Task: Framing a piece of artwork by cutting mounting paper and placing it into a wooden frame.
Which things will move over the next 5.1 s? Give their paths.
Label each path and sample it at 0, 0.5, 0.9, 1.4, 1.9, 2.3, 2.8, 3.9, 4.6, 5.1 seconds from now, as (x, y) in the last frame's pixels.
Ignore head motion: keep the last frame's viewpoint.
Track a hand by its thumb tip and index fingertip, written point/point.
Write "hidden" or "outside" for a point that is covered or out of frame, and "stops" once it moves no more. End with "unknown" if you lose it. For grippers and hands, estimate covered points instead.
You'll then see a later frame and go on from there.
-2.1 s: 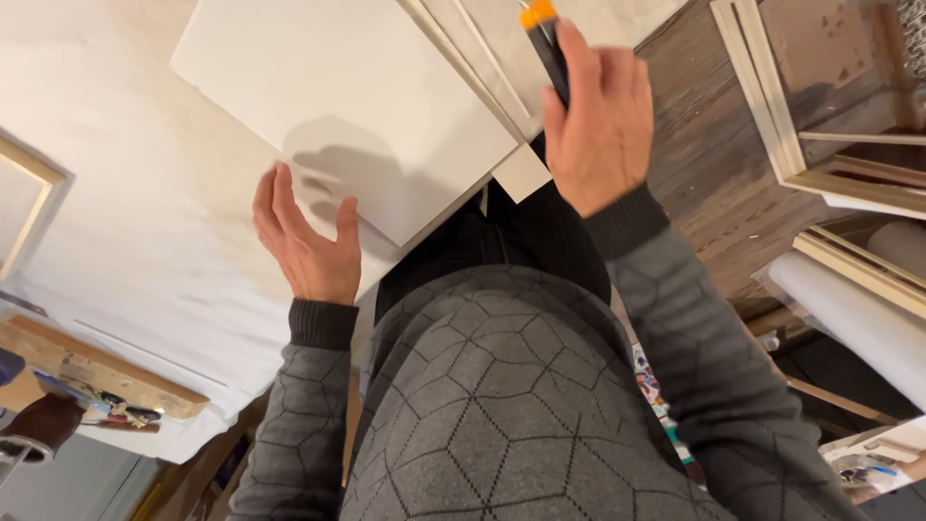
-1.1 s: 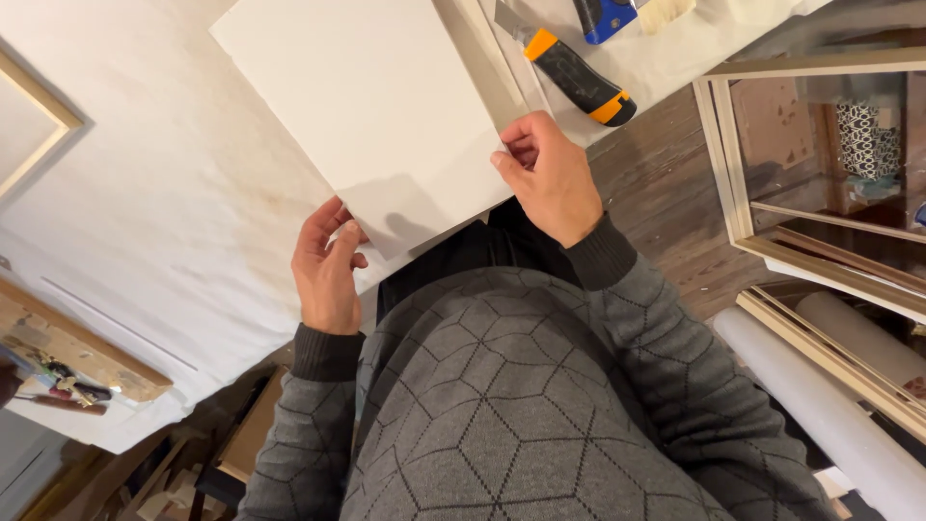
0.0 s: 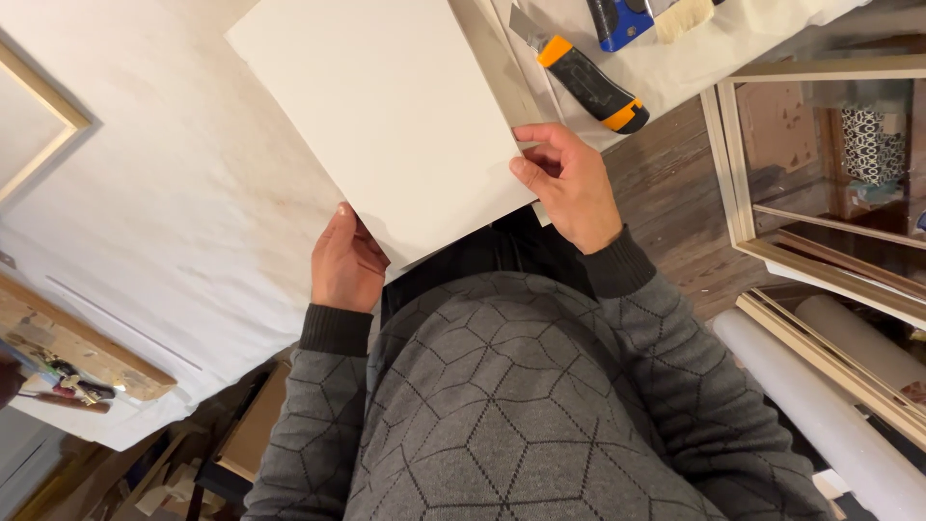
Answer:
red art print with white back: (383, 109) (388, 104) (392, 98) (395, 98) (414, 89) (414, 89) (412, 88) (396, 83) (401, 84) (406, 83)
black and orange utility knife: (589, 81) (589, 81) (589, 81) (589, 81) (589, 81) (589, 81) (591, 72) outside (499, 38) (554, 148)
left hand: (339, 210)/(366, 205) (351, 196)/(370, 197) (358, 192)/(367, 200) (366, 199)/(352, 211) (393, 204)/(348, 167) (474, 177)/(430, 114) (491, 116)/outside (505, 128)/outside (495, 127)/outside (497, 125)/outside
right hand: (512, 164)/(517, 137) (524, 153)/(526, 127) (530, 142)/(535, 116) (539, 153)/(544, 132) (580, 198)/(606, 171) (602, 174)/(634, 147) (589, 102)/(619, 50) (469, 8)/outside (509, 70)/(502, 4) (571, 185)/(568, 137)

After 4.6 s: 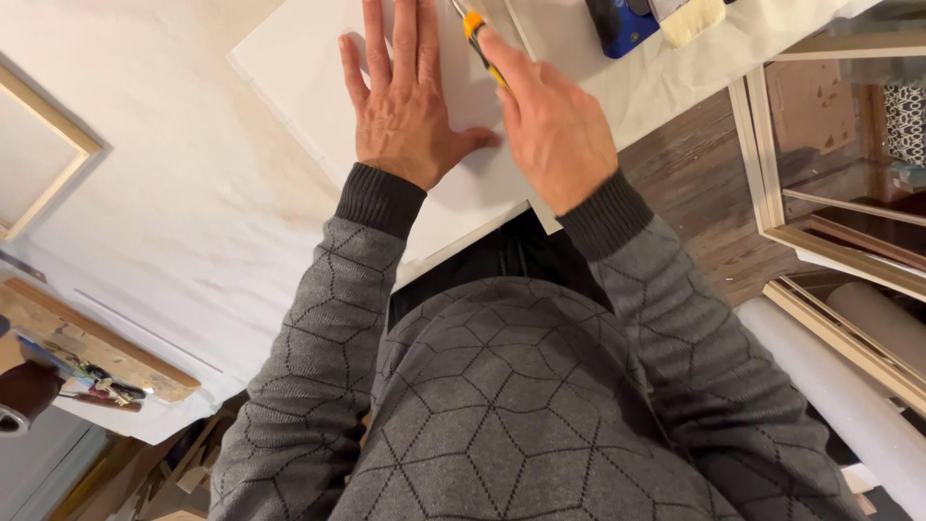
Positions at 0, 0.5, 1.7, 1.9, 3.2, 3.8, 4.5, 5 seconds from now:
black and orange utility knife: (491, 55) (550, 162) (589, 222) (591, 225) (604, 80) (602, 91) (591, 84) (501, 36)
right hand: (500, 89)/(488, 27) (569, 200)/(563, 155) (605, 258)/(600, 220) (607, 260)/(602, 223) (600, 114)/(644, 55) (550, 180)/(566, 180) (592, 119)/(618, 63) (506, 72)/(516, 2)

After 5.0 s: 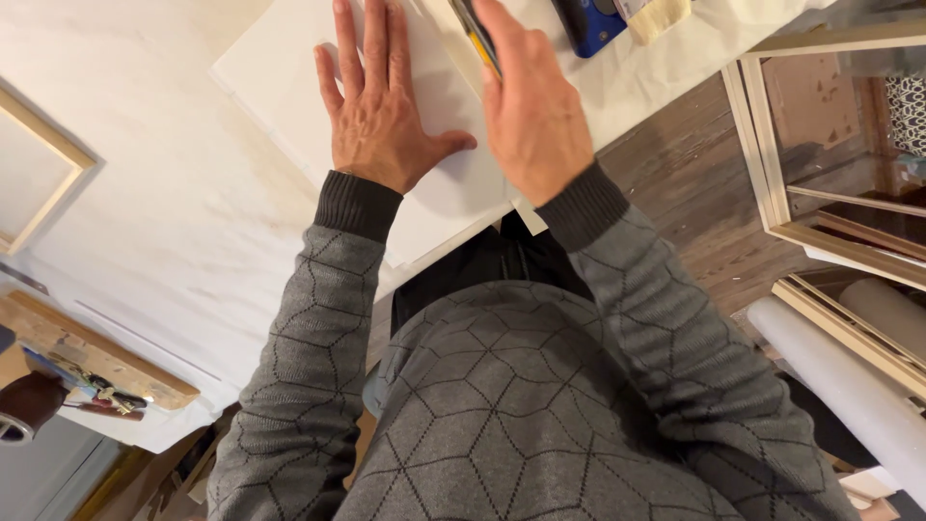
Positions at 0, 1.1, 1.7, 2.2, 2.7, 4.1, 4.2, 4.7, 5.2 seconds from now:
red art print with white back: (376, 109) (374, 108) (376, 106) (382, 110) (382, 110) (394, 104) (394, 101) (406, 131) (444, 209)
black and orange utility knife: (479, 36) (423, 10) (499, 113) (580, 88) (604, 119) stops
left hand: (470, 148)/(384, 4) (476, 151)/(388, 7) (473, 145)/(386, 6) (475, 145)/(389, 2) (477, 145)/(388, 4) (370, 202)/(337, 174) (377, 212)/(346, 181) (349, 237)/(351, 208) (339, 294)/(339, 279)
right hand: (485, 72)/(490, 2) (436, 36)/outside (517, 147)/(503, 89) (577, 123)/(594, 70) (539, 172)/(559, 171) (555, 195)/(561, 170) (516, 154)/(524, 119) (506, 128)/(512, 107) (544, 149)/(538, 138)

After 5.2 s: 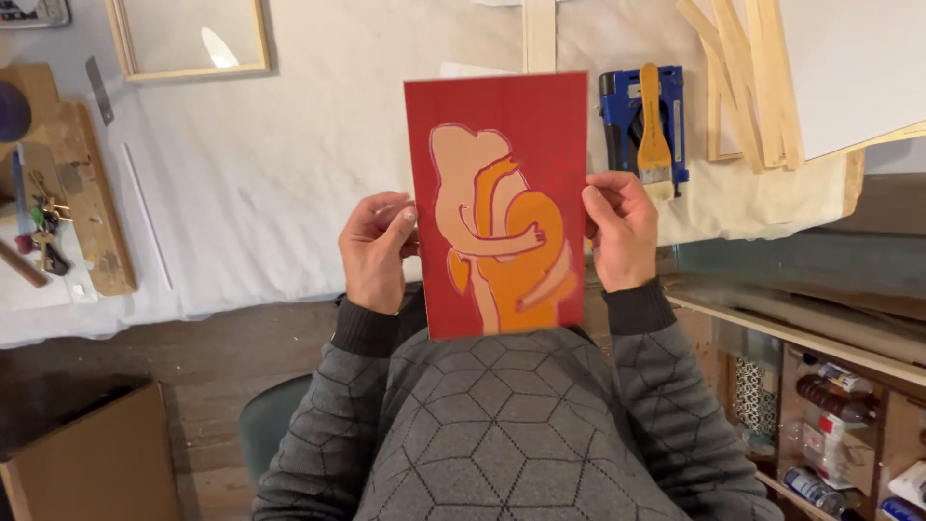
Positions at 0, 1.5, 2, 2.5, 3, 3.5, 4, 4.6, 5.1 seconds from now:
red art print with white back: (499, 203) (462, 188) (439, 170) (427, 166) (437, 158) (453, 162) (464, 163) (451, 155) (443, 139)
flat wooden-handled brush: (653, 133) (651, 101) (549, 153) (569, 151) (598, 149) (641, 145) (448, 131) (512, 164) (534, 177)
grid-printed backing paper sheet: (470, 69) (470, 69) (470, 69) (551, 144) (562, 144) (500, 106) stops
left hand: (407, 208)/(410, 200) (371, 209)/(384, 193) (350, 184)/(361, 171) (335, 179)/(346, 162) (344, 174)/(357, 156) (356, 172)/(372, 152) (368, 172)/(382, 151) (348, 167)/(362, 147) (338, 159)/(352, 139)
right hand: (593, 190)/(590, 184) (663, 135)/(687, 100) (562, 154)/(549, 154) (513, 200)/(539, 185) (532, 192)/(553, 176) (583, 146)/(593, 111) (423, 161)/(384, 131) (475, 204)/(441, 187) (489, 235)/(475, 222)

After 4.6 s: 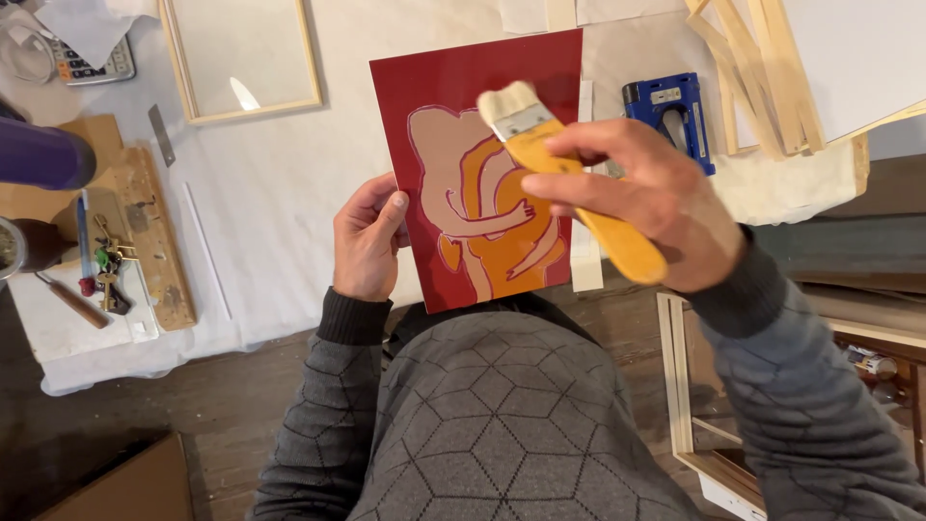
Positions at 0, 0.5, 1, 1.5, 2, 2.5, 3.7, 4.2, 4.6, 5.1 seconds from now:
red art print with white back: (485, 177) (477, 163) (468, 141) (475, 127) (473, 114) (448, 120) (510, 194) (481, 194) (475, 185) (474, 198)
flat wooden-handled brush: (564, 174) (582, 185) (525, 288) (560, 156) (513, 284) (736, 200) (687, 107) (633, 180) (659, 258) (676, 116)
left hand: (400, 193)/(410, 175) (391, 186)/(402, 167) (378, 162)/(389, 143) (383, 148)/(394, 128) (381, 129)/(393, 108) (356, 139)/(368, 118) (428, 205)/(441, 186) (400, 209)/(412, 191) (390, 211)/(398, 193) (395, 236)/(402, 214)
right hand: (553, 206)/(526, 192) (565, 232)/(549, 223) (515, 304)/(509, 303) (560, 150)/(544, 147) (510, 293)/(500, 280) (762, 207)/(768, 189) (706, 104)/(706, 88) (629, 194)/(626, 184) (659, 279)/(654, 272) (717, 121)/(719, 98)

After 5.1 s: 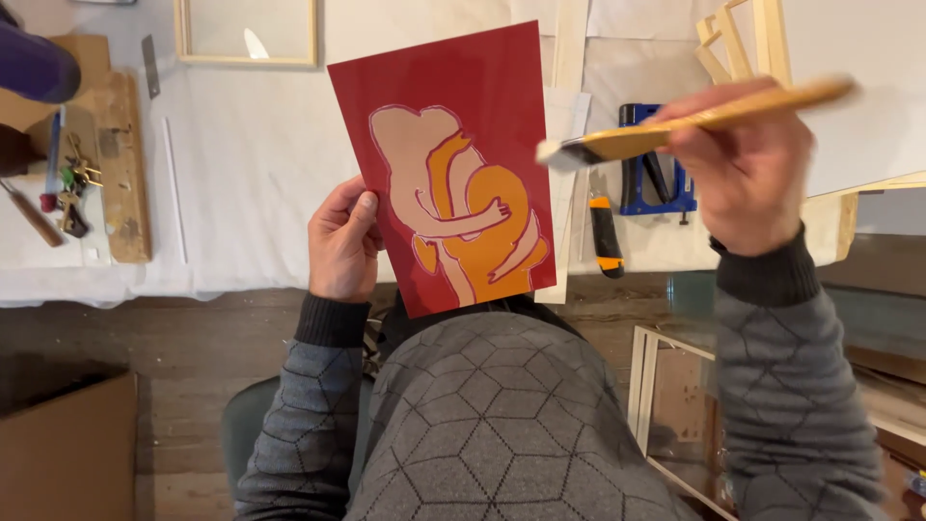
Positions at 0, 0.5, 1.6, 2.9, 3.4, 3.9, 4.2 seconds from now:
red art print with white back: (454, 174) (436, 172) (356, 125) (271, 2) (316, 127) (323, 99) (322, 93)
flat wooden-handled brush: (673, 130) (588, 188) (552, 141) (588, 170) stops
wooden picture frame with glass: (247, 26) (247, 26) (247, 26) outside (295, 62) (312, 67) (312, 67)
left hand: (367, 195)/(379, 176) (350, 209)/(357, 187) (249, 150)/(249, 130) (211, 59)/(203, 27) (249, 169)/(243, 138) (250, 130)/(251, 110) (249, 122)/(250, 103)
right hand: (690, 131)/(699, 109) (579, 195)/(591, 182) (451, 117)/(446, 134) (331, 36)/(347, 9) (374, 159)/(391, 132) (392, 128)/(398, 100) (387, 122)/(395, 93)

